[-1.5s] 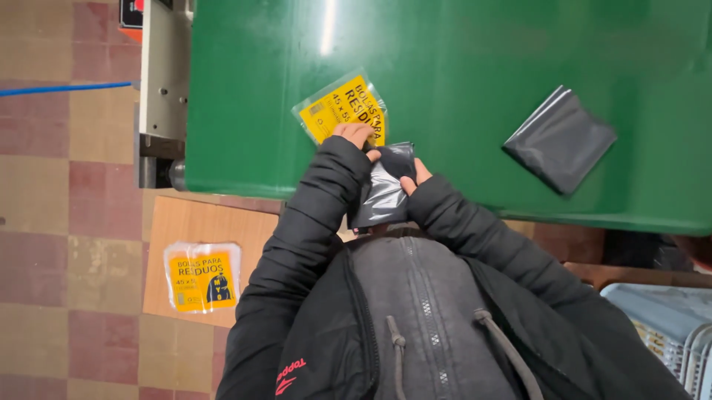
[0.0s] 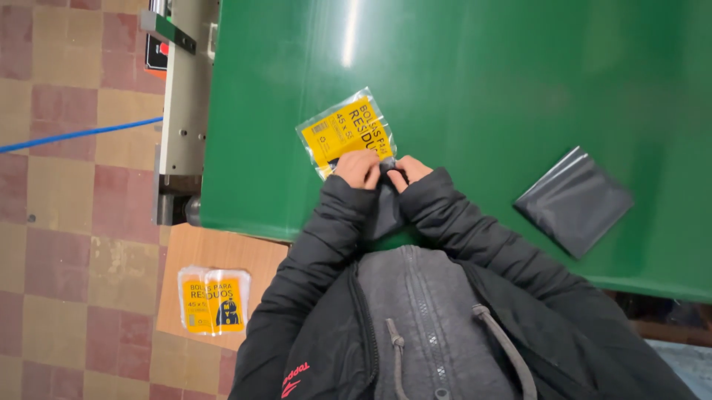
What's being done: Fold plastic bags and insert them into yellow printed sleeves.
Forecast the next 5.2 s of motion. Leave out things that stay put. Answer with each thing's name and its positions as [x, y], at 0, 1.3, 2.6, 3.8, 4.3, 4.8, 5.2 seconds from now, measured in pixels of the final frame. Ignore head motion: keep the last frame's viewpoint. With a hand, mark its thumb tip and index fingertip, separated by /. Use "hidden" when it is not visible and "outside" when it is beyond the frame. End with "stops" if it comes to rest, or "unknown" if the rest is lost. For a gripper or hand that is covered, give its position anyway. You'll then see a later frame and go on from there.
yellow printed sleeve: [347, 136] [338, 208] [331, 147] stops
yellow printed sleeve: [214, 301] [214, 301] [165, 321] [430, 145] [425, 147] [426, 136] [423, 142]
black plastic bag: [384, 202] [336, 233] hidden hidden hidden hidden hidden
black plastic bag: [574, 201] hidden [538, 163] [528, 206] [529, 202] [474, 207] [458, 219]
left hand: [378, 168]/[378, 159] [295, 253]/[302, 268] [148, 320]/[150, 321] [465, 168]/[466, 165] [457, 191]/[454, 173] [466, 172]/[466, 164] [464, 182]/[471, 175]
right hand: [390, 175]/[395, 164] [377, 206]/[389, 217] [548, 171]/[587, 149] [527, 215]/[533, 195] [533, 208]/[537, 191] [468, 209]/[480, 180] [457, 199]/[466, 182]

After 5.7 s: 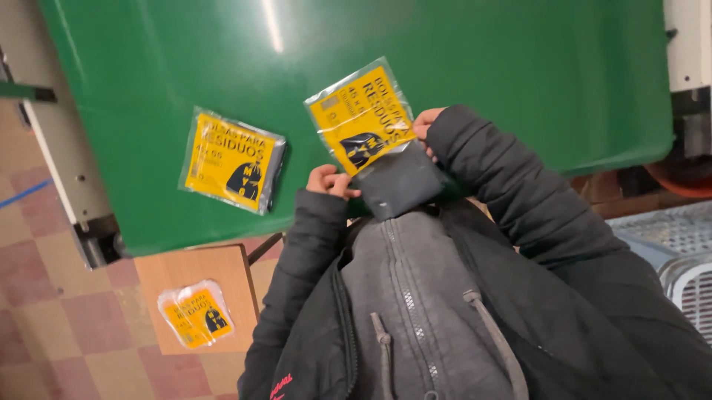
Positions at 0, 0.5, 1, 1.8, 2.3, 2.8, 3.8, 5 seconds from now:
yellow printed sleeve: [234, 160] [234, 160] [234, 160] [221, 119] [233, 75] [194, 87] [364, 10] [467, 22]
yellow printed sleeve: [360, 117] [325, 166] [105, 151] [136, 121] [117, 103] [131, 153] [266, 9] outside
black plastic bag: [398, 180] [386, 192] [207, 156] hidden hidden hidden hidden hidden
left hand: [342, 177]/[331, 169] [339, 197]/[334, 199] [166, 193]/[180, 200] [247, 153]/[223, 121] [225, 129]/[171, 103] [238, 124]/[239, 97] [345, 71]/[374, 57] [421, 62]/[452, 60]
right hand: [415, 128]/[411, 133] [421, 153]/[425, 165] [223, 98]/[233, 108] [287, 99]/[295, 101] [248, 62]/[250, 54] [167, 56]/[156, 43] [417, 57]/[421, 54] [492, 45]/[496, 49]

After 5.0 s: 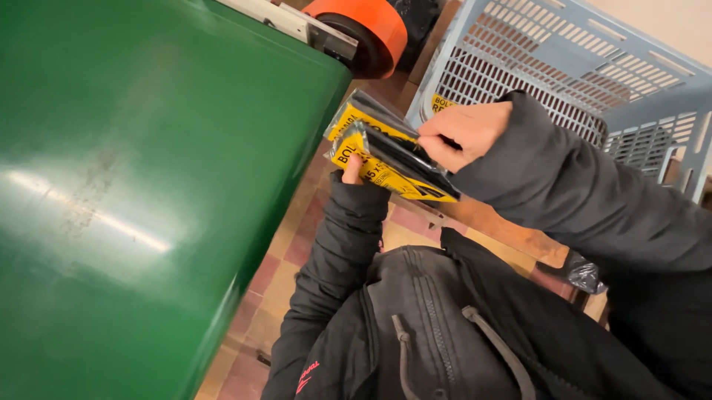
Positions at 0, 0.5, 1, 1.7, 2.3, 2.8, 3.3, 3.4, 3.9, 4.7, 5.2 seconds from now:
yellow printed sleeve: [373, 120] [441, 115] [452, 44] [486, 58] [508, 38] hidden hidden hidden hidden hidden hidden
yellow printed sleeve: [389, 167] [407, 165] [477, 46] [501, 43] [509, 32] stops
black plastic bag: hidden hidden hidden [110, 74] [201, 141] [235, 158] [204, 153] [200, 154] [201, 166] [218, 142] [238, 133]
left hand: [353, 155]/[368, 136] [412, 140]/[418, 111] [413, 73]/[401, 51] [265, 224]/[231, 215] [296, 243]/[293, 236] [215, 224]/[213, 216] [129, 198]/[124, 207] [132, 192]/[116, 198] [134, 216]/[168, 171] [252, 202]/[196, 185] [204, 165]/[235, 167]
right hand: [428, 139]/[430, 138] [483, 107]/[477, 114] [532, 42]/[511, 36] [523, 46]/[515, 48] [410, 123]/[407, 119] [325, 102]/[304, 89] [180, 81]/[164, 50] [171, 84]/[146, 53] [189, 90]/[170, 87] [235, 116]/[211, 71] [303, 163]/[285, 160]

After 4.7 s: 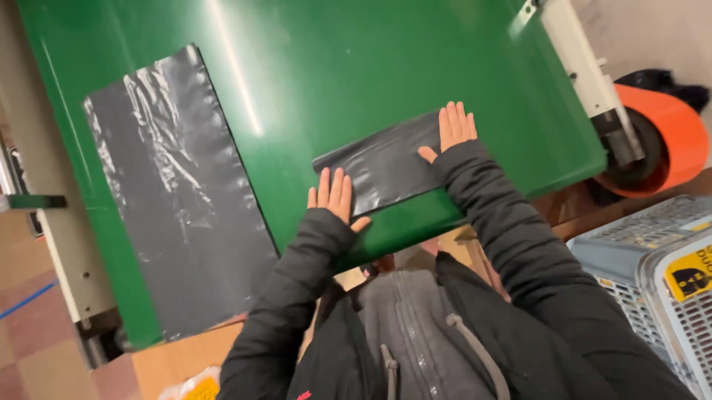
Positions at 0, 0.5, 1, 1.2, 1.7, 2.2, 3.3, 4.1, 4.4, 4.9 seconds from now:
black plastic bag: [387, 164] [405, 169] [407, 187] [425, 148] stops
black plastic bag: [178, 191] [178, 191] [178, 191] [178, 191] [210, 176] [248, 165] [251, 161] [284, 162] [282, 170] [275, 167]
left hand: [368, 221]/[344, 177] [365, 172]/[379, 187] [358, 203]/[342, 198] [302, 289]/[268, 252] [203, 311]/[201, 302] [138, 176]/[152, 172] [153, 170]/[185, 159] [241, 166]/[240, 165] [225, 169]/[214, 175] [191, 263]/[185, 258]
right hand: [413, 156]/[428, 116] [423, 221]/[412, 208] [443, 202]/[448, 192] [358, 267]/[349, 238] [298, 264]/[294, 259] [252, 112]/[257, 101] [281, 158]/[267, 156] [297, 167]/[290, 173] [306, 164]/[303, 172] [256, 167]/[253, 155]

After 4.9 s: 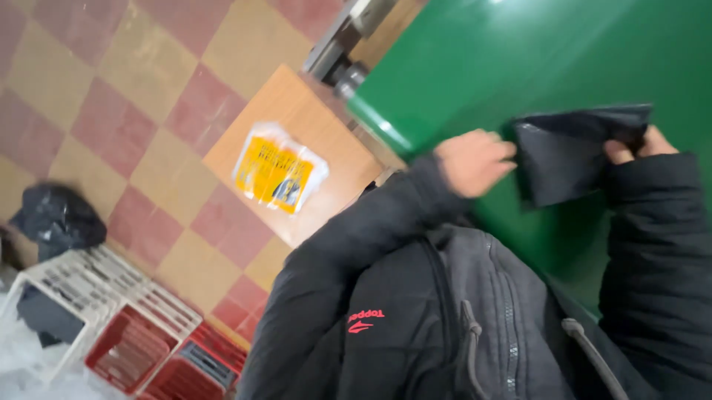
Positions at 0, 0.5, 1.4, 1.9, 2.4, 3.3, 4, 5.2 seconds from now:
yellow printed sleeve: [278, 170] [272, 171] [521, 122] [545, 116] [555, 95] [540, 115] [517, 200] [475, 172]
yellow printed sleeve: hidden hidden [286, 165] [286, 165] [286, 165] [286, 165] [286, 165] [232, 174]
black plastic bag: [576, 153] [589, 179] [618, 236] [565, 222] [538, 207] [549, 209] [501, 259] hidden
left hand: [496, 172]/[498, 163] [294, 188]/[288, 189] [542, 161]/[532, 155] [558, 178]/[558, 163] [584, 145]/[595, 137] [474, 161]/[470, 151] [452, 227]/[446, 228] [253, 173]/[252, 172]

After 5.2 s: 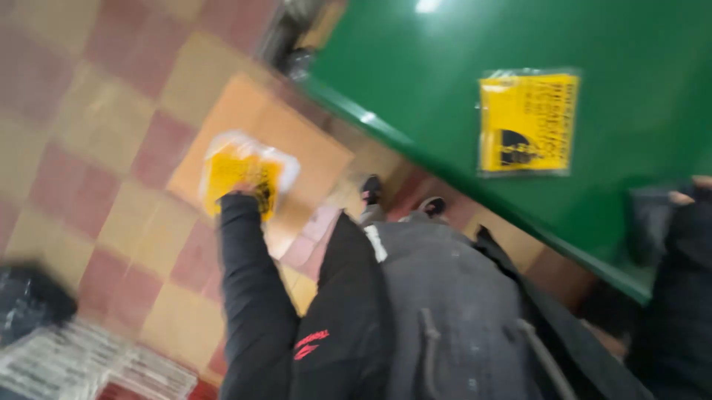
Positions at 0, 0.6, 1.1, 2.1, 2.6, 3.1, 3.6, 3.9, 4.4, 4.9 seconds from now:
yellow printed sleeve: [245, 178] [593, 149] [600, 166] [598, 161] [604, 163] [648, 183] [588, 176] [587, 191] [592, 208] [557, 129]
black plastic bag: hidden [649, 236] [636, 297] [561, 255] [582, 262] [581, 272] [606, 270] [588, 275] [620, 251] hidden
left hand: [269, 174]/[267, 174] [586, 192]/[582, 188] [604, 211]/[603, 199] [625, 225]/[639, 219] [627, 225]/[636, 219] [653, 265]/[679, 261] [550, 210]/[543, 200] [548, 220]/[547, 214] [557, 218]/[555, 211] [539, 181]/[549, 167]

